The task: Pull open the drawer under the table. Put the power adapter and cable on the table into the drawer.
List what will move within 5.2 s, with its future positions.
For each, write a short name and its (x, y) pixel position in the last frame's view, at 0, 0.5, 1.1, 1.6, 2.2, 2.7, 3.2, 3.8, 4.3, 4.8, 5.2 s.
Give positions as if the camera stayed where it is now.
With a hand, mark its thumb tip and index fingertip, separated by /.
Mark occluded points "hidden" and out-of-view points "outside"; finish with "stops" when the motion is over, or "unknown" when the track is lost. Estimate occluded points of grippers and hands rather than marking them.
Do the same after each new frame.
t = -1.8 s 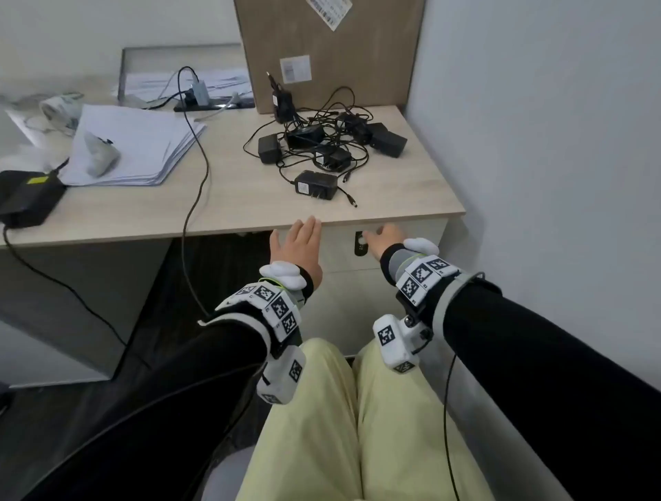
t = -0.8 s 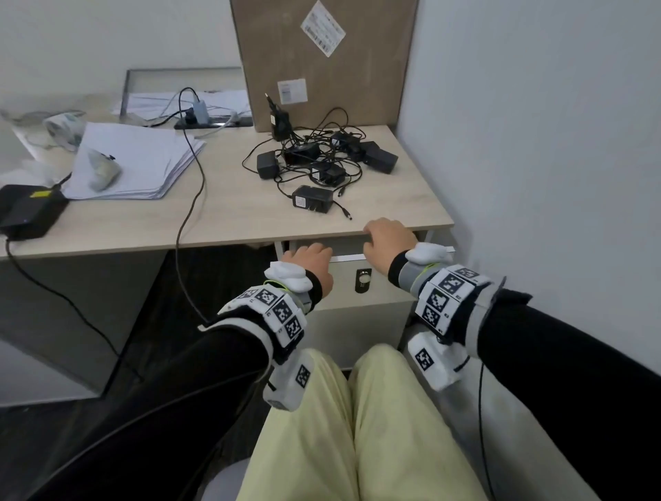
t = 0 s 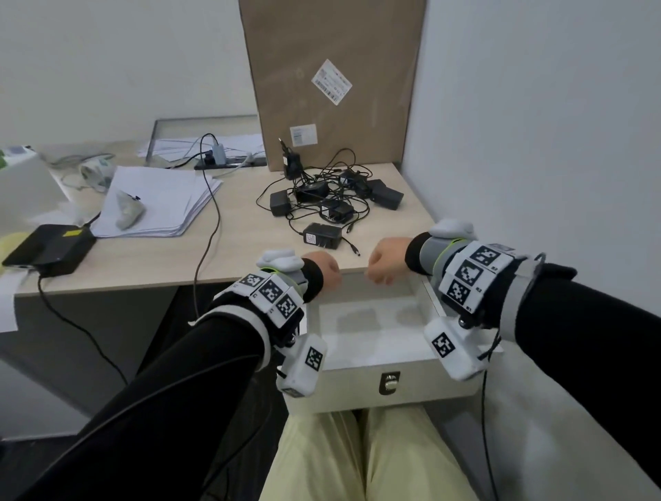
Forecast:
black power adapter with cable: (322, 236) (322, 236) (337, 215) (349, 178) (356, 223) (352, 232) (336, 220) (317, 176) (311, 203) (362, 200) (376, 174)
black power adapter with cable: (280, 202) (280, 202) (281, 196) (309, 191) (328, 234) (322, 238) (304, 208) (285, 172) (304, 183) (323, 195) (335, 173)
left hand: (337, 278)/(336, 280) (304, 212)/(298, 200) (292, 201)/(275, 196) (315, 181)/(313, 175) (355, 189)/(348, 219) (345, 206)/(339, 218) (347, 175)/(337, 193) (307, 121)/(308, 140) (314, 159)/(315, 174) (363, 152)/(367, 167) (354, 122)/(365, 138)
right hand: (366, 274)/(372, 281) (319, 242)/(329, 221) (332, 222)/(346, 215) (343, 165)/(343, 170) (345, 209)/(349, 201) (349, 240)/(348, 209) (353, 192)/(344, 153) (364, 184)/(370, 190) (411, 79)/(409, 88) (378, 93)/(378, 117) (383, 117)/(373, 102)

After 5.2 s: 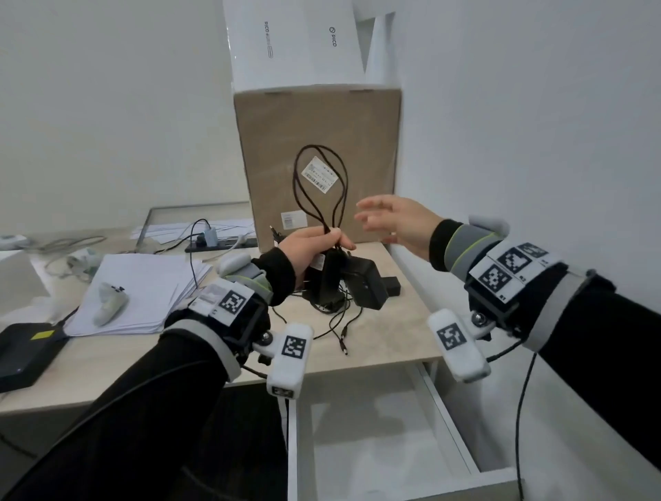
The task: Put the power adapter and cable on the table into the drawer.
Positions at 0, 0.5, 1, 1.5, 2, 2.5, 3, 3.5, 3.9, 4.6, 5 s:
black power adapter with cable: (365, 282) (316, 264) (307, 296) (325, 288) (341, 280) (329, 294) (330, 291) (288, 245) (311, 284) (311, 267) (284, 231)
black power adapter with cable: (323, 279) (278, 259) (272, 294) (295, 279) (312, 270) (295, 279) (295, 277) (257, 238) (283, 267) (283, 253) (254, 209)
left hand: (341, 232)/(352, 249) (279, 213)/(289, 228) (284, 251)/(298, 258) (310, 236)/(320, 217) (334, 223)/(341, 228) (317, 231)/(327, 240) (312, 230)/(323, 238) (259, 188)/(269, 196) (294, 223)/(304, 228) (285, 206)/(295, 210) (251, 161)/(263, 165)
right hand: (369, 224)/(358, 209) (351, 286)/(355, 290) (360, 230)/(361, 234) (351, 200)/(353, 202) (326, 203)/(326, 203) (322, 247)/(315, 242) (326, 257)/(320, 246) (401, 263)/(393, 257) (366, 259)/(360, 258) (342, 282)/(340, 284) (377, 287)/(379, 278)

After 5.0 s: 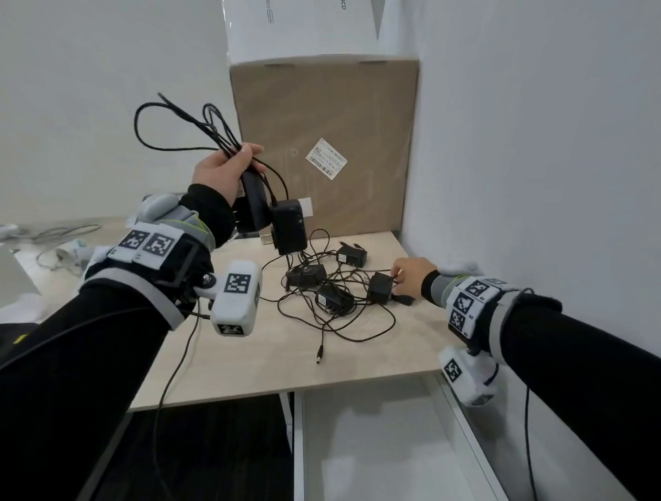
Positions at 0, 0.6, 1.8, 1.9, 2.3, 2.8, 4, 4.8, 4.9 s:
white drawer with lock: (384, 446) (384, 446) (387, 450) (389, 462) (389, 474) stops
black power adapter with cable: (288, 227) (325, 290) (422, 496) (422, 495) (400, 492) (392, 479) (401, 498) stops
black power adapter with cable: (252, 202) (288, 247) (374, 431) (375, 430) (360, 437) (354, 452) (384, 455) stops
left hand: (248, 144)/(262, 149) (308, 187)/(323, 196) (421, 372)/(440, 392) (421, 373)/(439, 390) (421, 407)/(430, 425) (421, 445)/(417, 451) (369, 363)/(368, 398) (312, 275)/(305, 258) (311, 280)/(309, 260)
right hand: (392, 288)/(393, 278) (371, 256)/(364, 238) outside outside (461, 455)/(457, 448) (410, 402)/(418, 400) (422, 384)/(421, 397) (368, 271)/(372, 276) (371, 274)/(374, 277)

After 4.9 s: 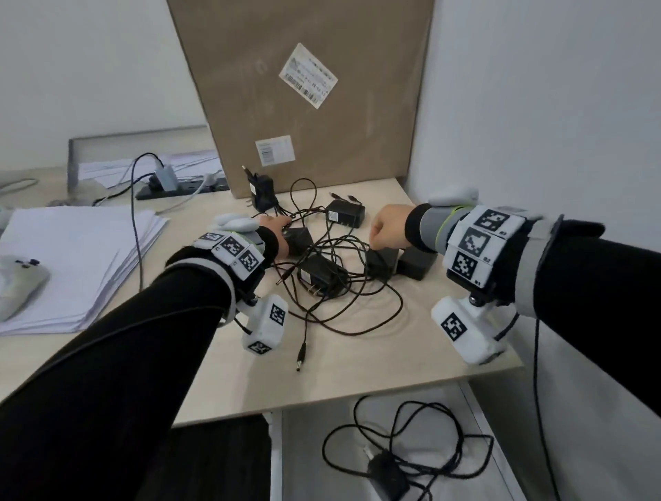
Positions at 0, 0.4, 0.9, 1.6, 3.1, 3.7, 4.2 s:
black power adapter with cable: (297, 241) (292, 246) (287, 261) (241, 131) (224, 78) (126, 111) (152, 137)
black power adapter with cable: (381, 262) (381, 257) (384, 277) (384, 139) (287, 53) (196, 112) (221, 137)
left hand: (291, 251)/(289, 223) (296, 260)/(283, 244) (293, 270)/(276, 255) (260, 125)/(232, 117) (293, 98)/(259, 87) (194, 156)/(151, 113) (208, 197)/(202, 160)
right hand: (371, 242)/(375, 245) (393, 273)/(382, 241) (410, 297)/(380, 257) (377, 148)/(400, 132) (266, 290)/(254, 273) (366, 84)/(370, 106) outside

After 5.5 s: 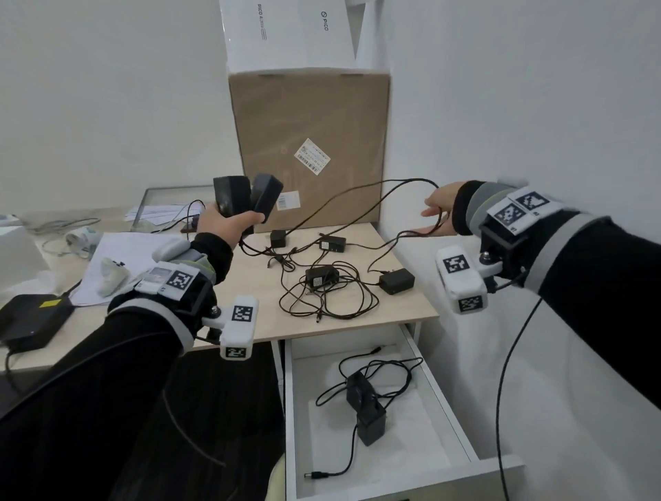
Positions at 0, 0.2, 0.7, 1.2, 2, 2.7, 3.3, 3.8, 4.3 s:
black power adapter with cable: (232, 196) (238, 207) (266, 228) (262, 206) (282, 186) (330, 168) (323, 286) (341, 355) (334, 370)
black power adapter with cable: (264, 195) (270, 205) (296, 228) (294, 204) (319, 182) (365, 165) (349, 294) (361, 380) (364, 382)
left hand: (262, 214)/(248, 208) (269, 225)/(254, 216) (291, 246)/(275, 234) (294, 222)/(276, 215) (311, 203)/(292, 192) (353, 192)/(330, 175) (338, 313)/(326, 296) (345, 385)/(340, 369) (345, 382)/(326, 380)
right hand: (426, 204)/(426, 204) (429, 246)/(426, 250) (408, 256)/(392, 265) (411, 66)/(392, 83) outside/(442, 12) outside (401, 221)/(385, 230) (367, 336)/(360, 346) (374, 361)/(374, 368)

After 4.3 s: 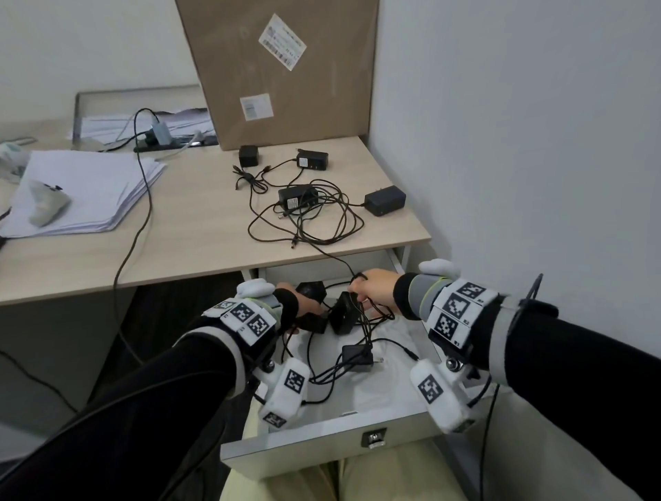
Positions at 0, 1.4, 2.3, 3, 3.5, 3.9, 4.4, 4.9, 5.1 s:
black power adapter with cable: (311, 301) (302, 335) stops
black power adapter with cable: (344, 312) (314, 307) stops
black power adapter with white label and cable: (297, 197) (297, 197) (297, 197) (297, 197) (302, 209) (297, 201) (317, 181) (319, 212) (318, 212)
left hand: (323, 312)/(302, 311) (329, 156)/(352, 171) (288, 106)/(319, 115) (269, 193)/(277, 162) (272, 134)/(291, 147) (251, 73)/(276, 85) (228, 74)/(247, 82) (255, 67)/(274, 62) (268, 76)/(271, 53)
right hand: (354, 289)/(355, 296) (372, 182)/(369, 197) (317, 217)/(323, 212) (334, 99)/(319, 126) (317, 129)/(311, 121) (306, 181)/(297, 161) (297, 75)/(289, 85) (300, 21)/(295, 25) (297, 32)/(295, 36)

